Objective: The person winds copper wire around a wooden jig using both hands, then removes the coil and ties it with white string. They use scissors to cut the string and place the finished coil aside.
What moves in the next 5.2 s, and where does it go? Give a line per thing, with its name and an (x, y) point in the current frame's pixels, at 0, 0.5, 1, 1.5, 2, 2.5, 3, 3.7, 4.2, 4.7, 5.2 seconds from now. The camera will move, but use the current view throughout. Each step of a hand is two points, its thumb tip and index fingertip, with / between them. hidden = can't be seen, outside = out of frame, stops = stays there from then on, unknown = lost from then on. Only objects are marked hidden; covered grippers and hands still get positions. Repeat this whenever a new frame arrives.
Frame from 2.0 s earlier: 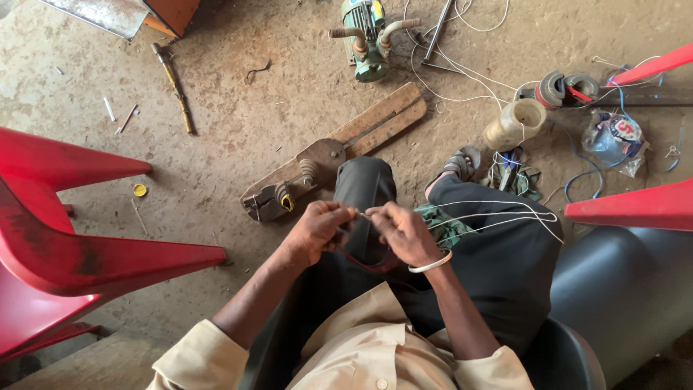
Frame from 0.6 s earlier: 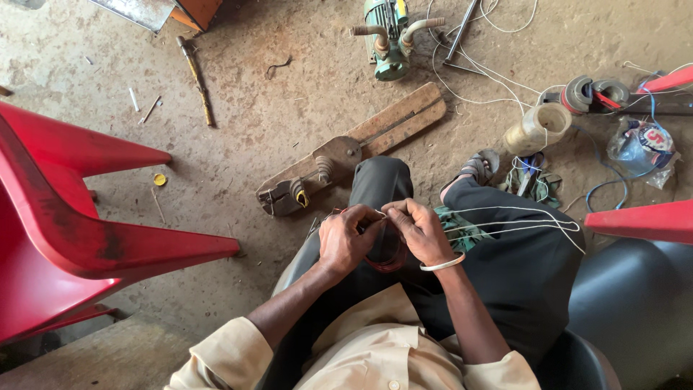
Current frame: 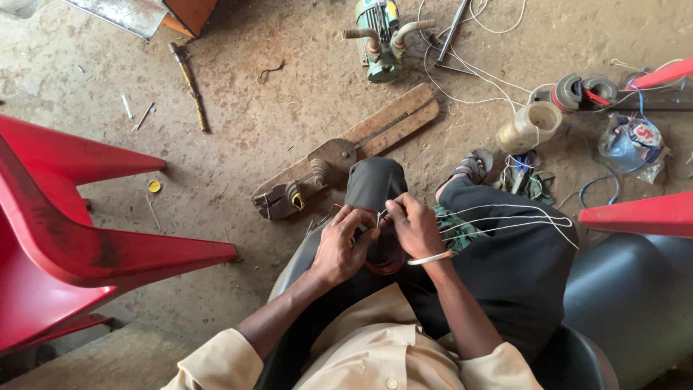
copper wire coil: (381, 251) (382, 257) (372, 262) (329, 283) (340, 270) (352, 256) (367, 240) (372, 224) stops
blue-handled scissors: (521, 172) (521, 172) (521, 172) (521, 172) (508, 186) (525, 239) (622, 300) (436, 385) (432, 337) (389, 249) (376, 236)
long white string: (509, 221) (508, 223) (518, 221) (478, 222) (474, 226) (471, 231) (491, 215) (484, 222) (487, 220) (492, 222) (492, 222)
left hand: (375, 230)/(370, 223) (371, 234)/(370, 228) (363, 243)/(366, 230) (316, 247)/(315, 243) unknown
right hand: (389, 201)/(395, 209) (386, 197)/(402, 212) (384, 245)/(395, 238) (548, 215)/(548, 220) (495, 195)/(499, 205) (531, 259)/(537, 270) (623, 271)/(614, 264) outside outside/(438, 339) (392, 280)/(407, 241) (380, 261)/(392, 228)

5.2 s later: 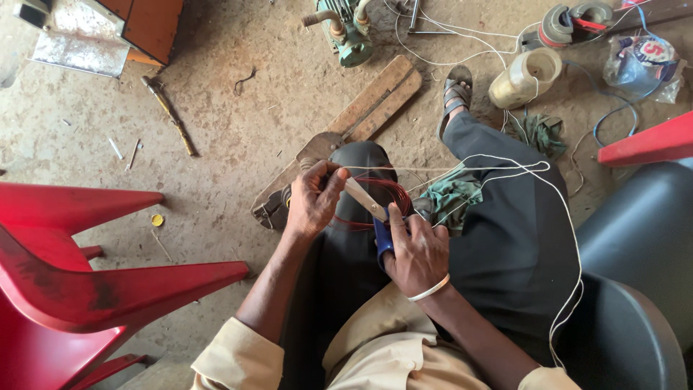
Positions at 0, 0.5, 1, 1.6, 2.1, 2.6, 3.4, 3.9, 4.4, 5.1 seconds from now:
copper wire coil: (371, 204) (370, 200) (376, 197) (372, 197) (299, 150) (252, 156) (158, 168) (226, 166) (227, 169) (272, 187)
blue-handled scissors: (379, 216) (376, 212) (372, 207) (367, 204) (451, 188) (501, 254) (613, 174) (618, 267) outside outside
long white string: (498, 169) (498, 168) (501, 170) (523, 165) (523, 165) (523, 165) (523, 165) (552, 173) (661, 97) (541, 143)
left hand: (345, 171)/(343, 176) (348, 172)/(346, 176) (357, 183)/(354, 184) (333, 172)/(290, 147) (255, 155)/(266, 140) (119, 161)/(138, 145) (144, 203)/(154, 193) (219, 201)/(222, 187) (234, 199)/(232, 180) (275, 221)/(272, 198)
right hand: (389, 242)/(393, 203) (379, 242)/(391, 201) (374, 236)/(386, 192) (365, 233)/(382, 197) (432, 223)/(448, 192) (505, 288)/(510, 259) (623, 204)/(629, 186) (627, 266)/(622, 278) outside outside

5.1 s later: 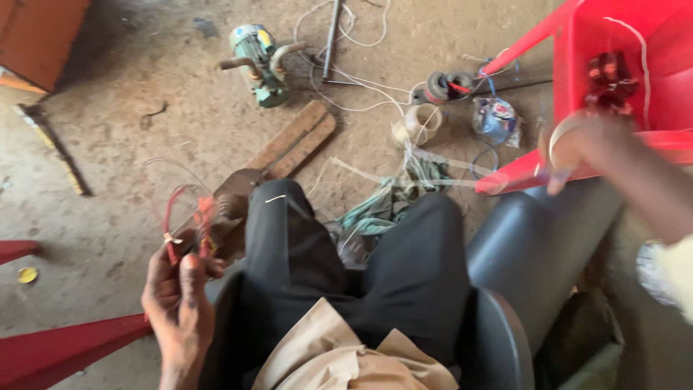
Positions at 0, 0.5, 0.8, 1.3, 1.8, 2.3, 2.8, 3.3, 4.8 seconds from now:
copper wire coil: (189, 225) (226, 205) (309, 209) (357, 210) (359, 207) (351, 208) (351, 222) (348, 225) (344, 244)
long white string: (417, 181) (421, 161) stops
left hand: (192, 259)/(188, 237) (223, 234)/(220, 218) (286, 196)/(301, 210) (359, 167)/(355, 163) (331, 179)/(331, 156) (330, 184)/(330, 170) (325, 199)/(330, 210) (335, 205)/(333, 215) (325, 220)/(326, 222)
right hand: (546, 184)/(561, 159) (495, 288)/(495, 279) (461, 236)/(464, 221) (380, 190)/(374, 178) (390, 187)/(392, 175) (378, 194)/(381, 184) (372, 206)/(370, 193) (373, 208)/(371, 200) (373, 216)/(371, 220)

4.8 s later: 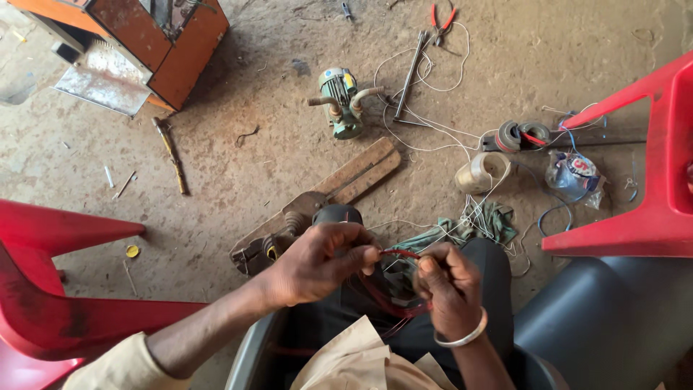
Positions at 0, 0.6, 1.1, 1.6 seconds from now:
copper wire coil: (392, 282) (395, 288) (403, 267) (397, 267)
left hand: (378, 257)/(378, 258) (379, 262)/(388, 262) (387, 263)/(362, 216) (346, 260)/(358, 265)
right hand: (423, 261)/(420, 264) (418, 259)/(418, 244) (435, 238)/(433, 230) (462, 225)/(447, 227)

